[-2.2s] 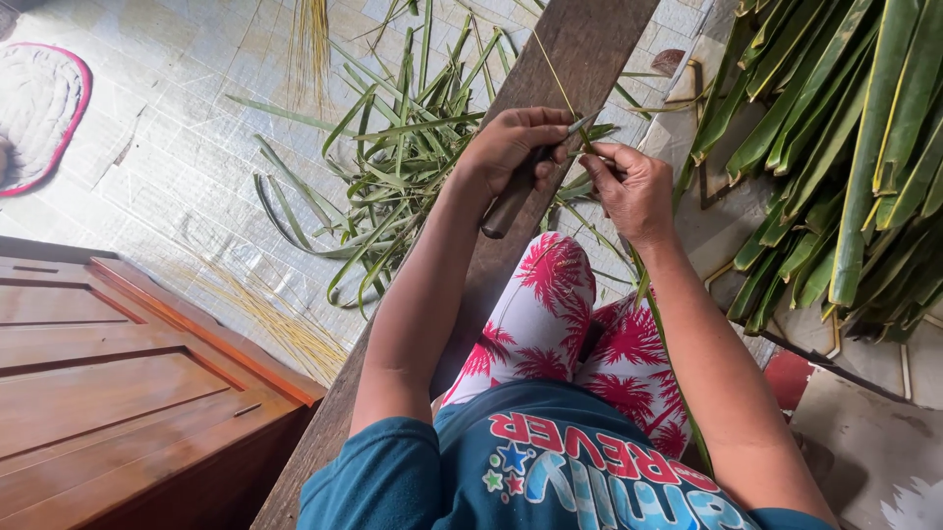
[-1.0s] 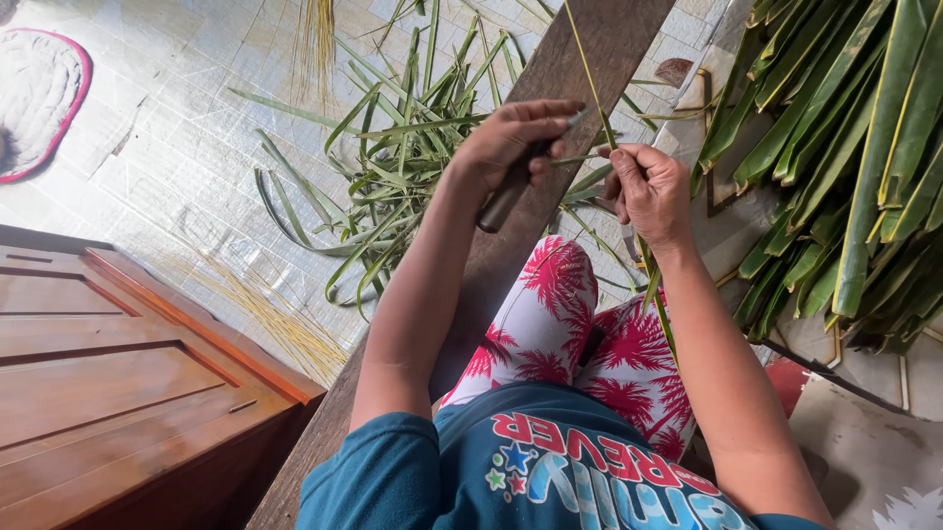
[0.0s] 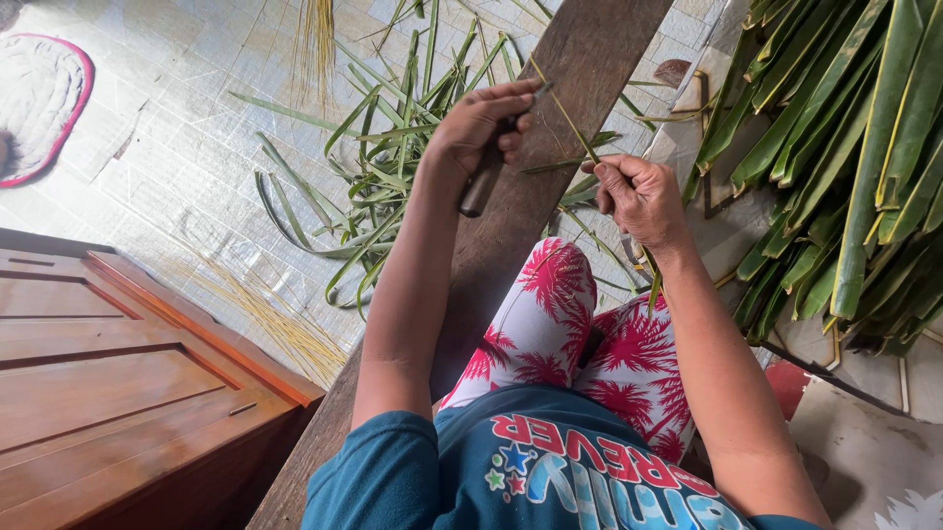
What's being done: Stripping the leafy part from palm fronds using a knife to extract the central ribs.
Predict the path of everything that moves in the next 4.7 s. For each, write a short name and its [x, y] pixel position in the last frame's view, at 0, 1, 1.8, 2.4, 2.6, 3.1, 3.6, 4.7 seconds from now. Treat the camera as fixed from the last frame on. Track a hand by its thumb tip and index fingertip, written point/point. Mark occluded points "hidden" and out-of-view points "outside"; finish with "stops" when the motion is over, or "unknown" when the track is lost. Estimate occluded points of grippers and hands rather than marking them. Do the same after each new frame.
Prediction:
small knife with wooden handle: [497, 150] [526, 176] [428, 113] [531, 175] [531, 174] [504, 151] [416, 113] [474, 124]
left hand: [529, 105]/[542, 89] [565, 136]/[577, 123] [429, 57]/[434, 35] [570, 133]/[581, 122] [569, 133]/[580, 122] [539, 110]/[549, 96] [419, 60]/[426, 39] [488, 70]/[498, 53]
right hand: [598, 167]/[586, 173] [596, 164]/[594, 162] [591, 175]/[588, 174] [594, 167]/[606, 152] [594, 170]/[603, 154] [586, 176]/[595, 159] stops

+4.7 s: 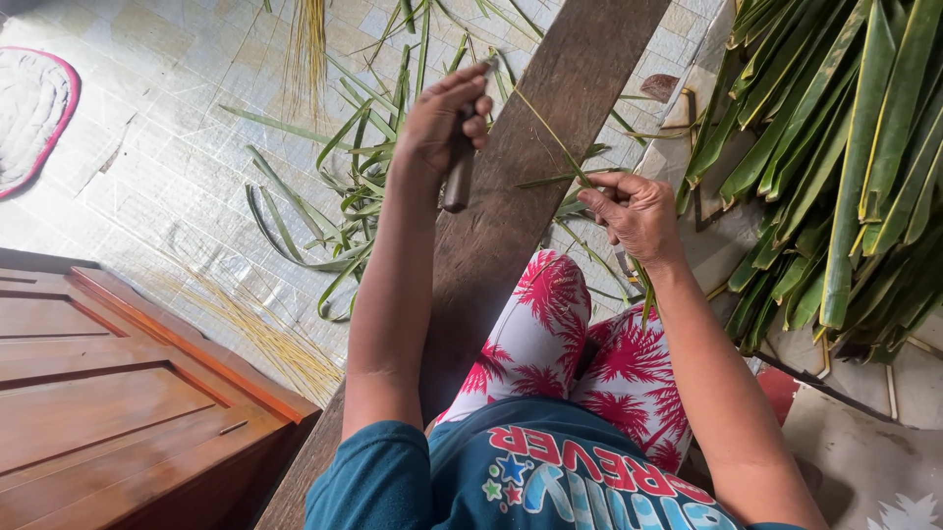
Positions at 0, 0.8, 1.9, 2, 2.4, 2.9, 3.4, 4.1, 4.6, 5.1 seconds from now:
small knife with wooden handle: [467, 138] [528, 183] [550, 206] [548, 206] [547, 199] [483, 161] [417, 131] [545, 203] [538, 201] [505, 167]
palm leaflet with thin yellow rib: [586, 183] [596, 170] [602, 166] [600, 167] [594, 167] [578, 186] [586, 178] [593, 167] [580, 171] [578, 173]
left hand: [481, 87]/[490, 70] [565, 136]/[573, 127] [587, 171]/[594, 159] [586, 172]/[593, 161] [580, 166]/[587, 158] [506, 114]/[510, 105] [422, 83]/[424, 68] [577, 171]/[586, 160] [567, 170]/[572, 166] [530, 125]/[533, 117]
right hand: [582, 194]/[585, 178] [595, 182]/[594, 172] [600, 172]/[598, 177] [600, 173]/[597, 177] [594, 174]/[594, 174] [581, 195]/[578, 189] [583, 186]/[580, 185] [590, 173]/[590, 171] [582, 181]/[584, 174] [580, 182]/[581, 176]

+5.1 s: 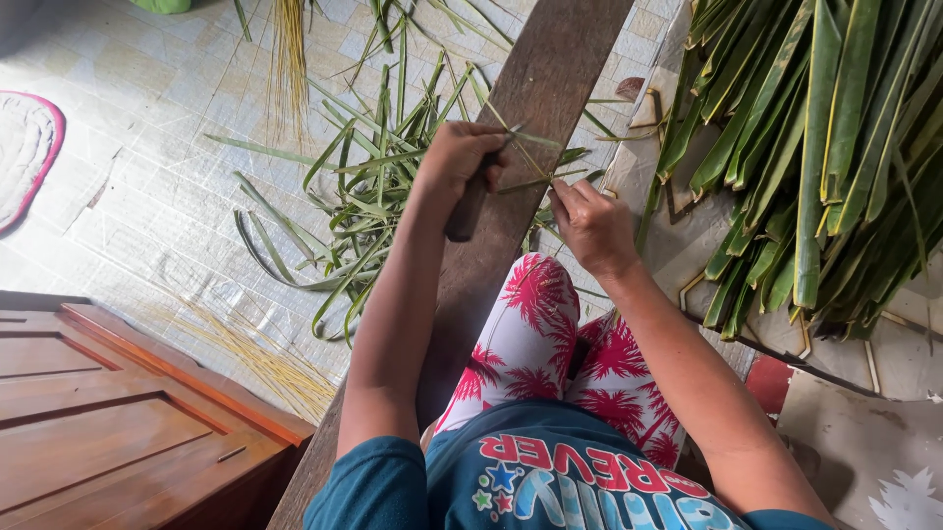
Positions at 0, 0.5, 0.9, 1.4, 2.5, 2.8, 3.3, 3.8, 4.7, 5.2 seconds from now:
small knife with wooden handle: [480, 180] [408, 107] [518, 204] [522, 211] [460, 172] [404, 144] [504, 199] [510, 204] [457, 169] [521, 201]
palm leaflet with thin yellow rib: [551, 181] [559, 181] [569, 173] [567, 170] [552, 188] [544, 193] [564, 179] [560, 177] [570, 177] [569, 174]
left hand: [501, 138]/[504, 130] [423, 66]/[428, 57] [542, 168]/[550, 155] [546, 174]/[555, 161] [478, 133]/[485, 124] [403, 102]/[413, 86] [532, 169]/[547, 153] [537, 170]/[546, 163] [472, 114]/[483, 101] [552, 170]/[559, 161]
right hand: [553, 190]/[553, 183] [557, 188]/[558, 177] [560, 177]/[563, 174] [565, 178]/[567, 174] [553, 195]/[551, 185] [548, 200]/[545, 190] [563, 187]/[567, 174] [558, 186]/[561, 175] [568, 187]/[569, 174] [569, 180]/[569, 172]

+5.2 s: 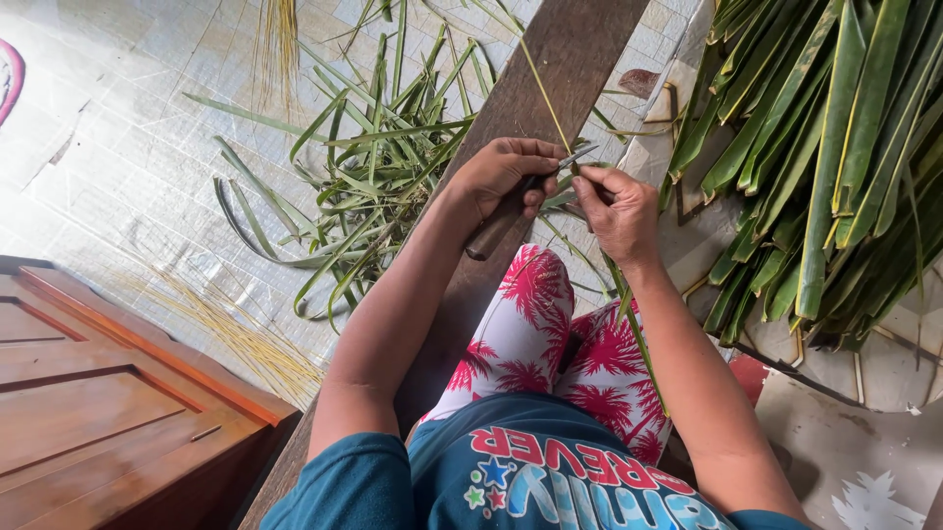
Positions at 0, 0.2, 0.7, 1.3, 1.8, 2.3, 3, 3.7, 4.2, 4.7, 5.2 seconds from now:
small knife with wooden handle: [523, 193] [511, 188] [430, 138] [496, 188] [534, 200] [520, 188] [405, 114] [505, 185] [432, 122] [520, 197] [461, 144]
palm leaflet with thin yellow rib: [575, 168] [570, 170] [558, 186] [579, 174] [581, 168] [574, 169] [563, 188] [575, 171] [566, 186] [579, 172] [567, 181]
left hand: [558, 163]/[565, 154] [544, 152]/[551, 144] [455, 90]/[464, 76] [530, 138]/[540, 125] [569, 167]/[576, 158] [556, 156]/[562, 150] [406, 53]/[416, 39] [541, 148]/[549, 137] [439, 68]/[443, 48] [553, 164]/[565, 150] [479, 98]/[488, 81]
right hand: [575, 174]/[576, 167] [570, 181]/[572, 171] [562, 199]/[559, 188] [580, 182]/[573, 173] [582, 177]/[578, 177] [577, 177]/[573, 173] [566, 195]/[562, 198] [575, 184]/[574, 175] [568, 197]/[571, 183] [574, 185]/[582, 169] [561, 192]/[567, 177]

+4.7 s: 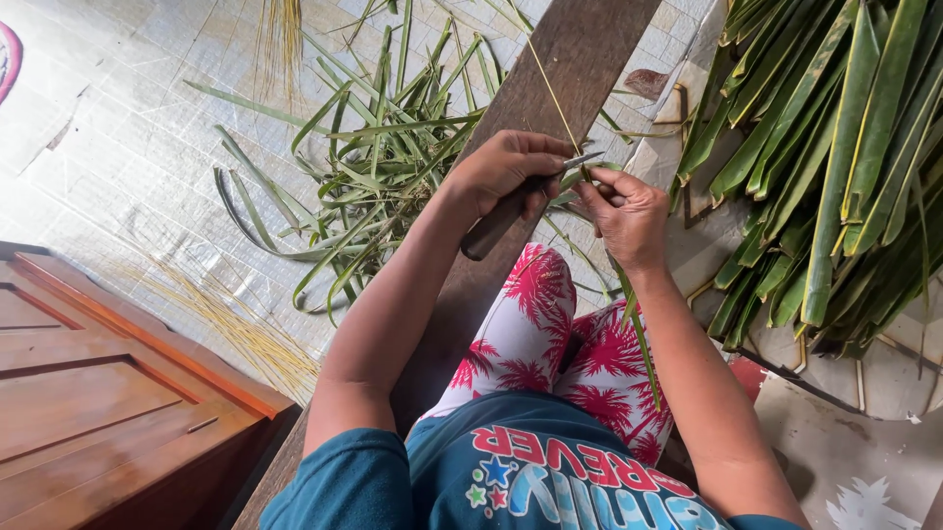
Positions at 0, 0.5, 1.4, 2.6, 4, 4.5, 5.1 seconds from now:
small knife with wooden handle: [525, 196] [466, 140] [540, 198] [450, 139] [491, 178] [535, 188] [435, 118]
palm leaflet with thin yellow rib: [585, 172] [572, 181] [601, 170] [590, 179] [597, 174] [600, 167] [589, 211]
left hand: [559, 163]/[571, 149] [486, 94]/[495, 77] [575, 167]/[589, 152] [472, 84]/[482, 65] [526, 130]/[541, 109] [571, 152]/[580, 143] [444, 57]/[448, 39]
right hand: [579, 185]/[588, 169] [567, 192]/[573, 177] [605, 172]/[593, 190] [590, 186]/[575, 189] [598, 179]/[582, 182] [599, 173]/[592, 200] [594, 223]/[574, 229]

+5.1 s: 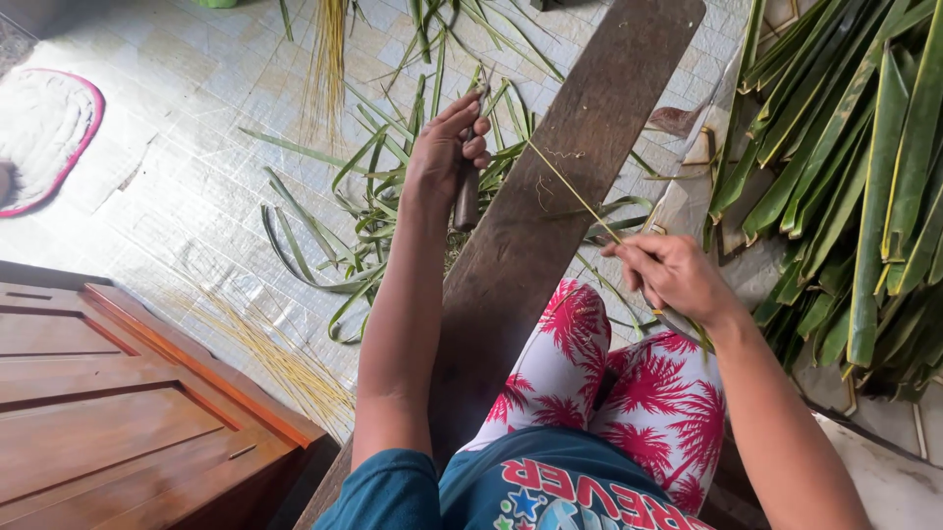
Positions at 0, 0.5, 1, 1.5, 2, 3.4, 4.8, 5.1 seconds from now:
small knife with wooden handle: [471, 159] [497, 179] [572, 224] [516, 208] [560, 238] [545, 228] [606, 212] [587, 211]
palm leaflet with thin yellow rib: [619, 243] [707, 269] [638, 238] [672, 238] [665, 216] [586, 185] [644, 181] [645, 199]
left hand: [481, 106]/[484, 90] [522, 125]/[529, 127] [621, 193]/[608, 200] [543, 134]/[543, 147] [575, 198]/[584, 201] [561, 199]/[573, 176] [638, 189]/[635, 185] [623, 179]/[623, 175]
right hand: [623, 254]/[604, 260] [717, 300]/[701, 288] [652, 252]/[643, 259] [695, 273]/[677, 279] [672, 234]/[658, 232] [592, 199]/[584, 205] [651, 201]/[641, 206] [654, 222]/[642, 222]

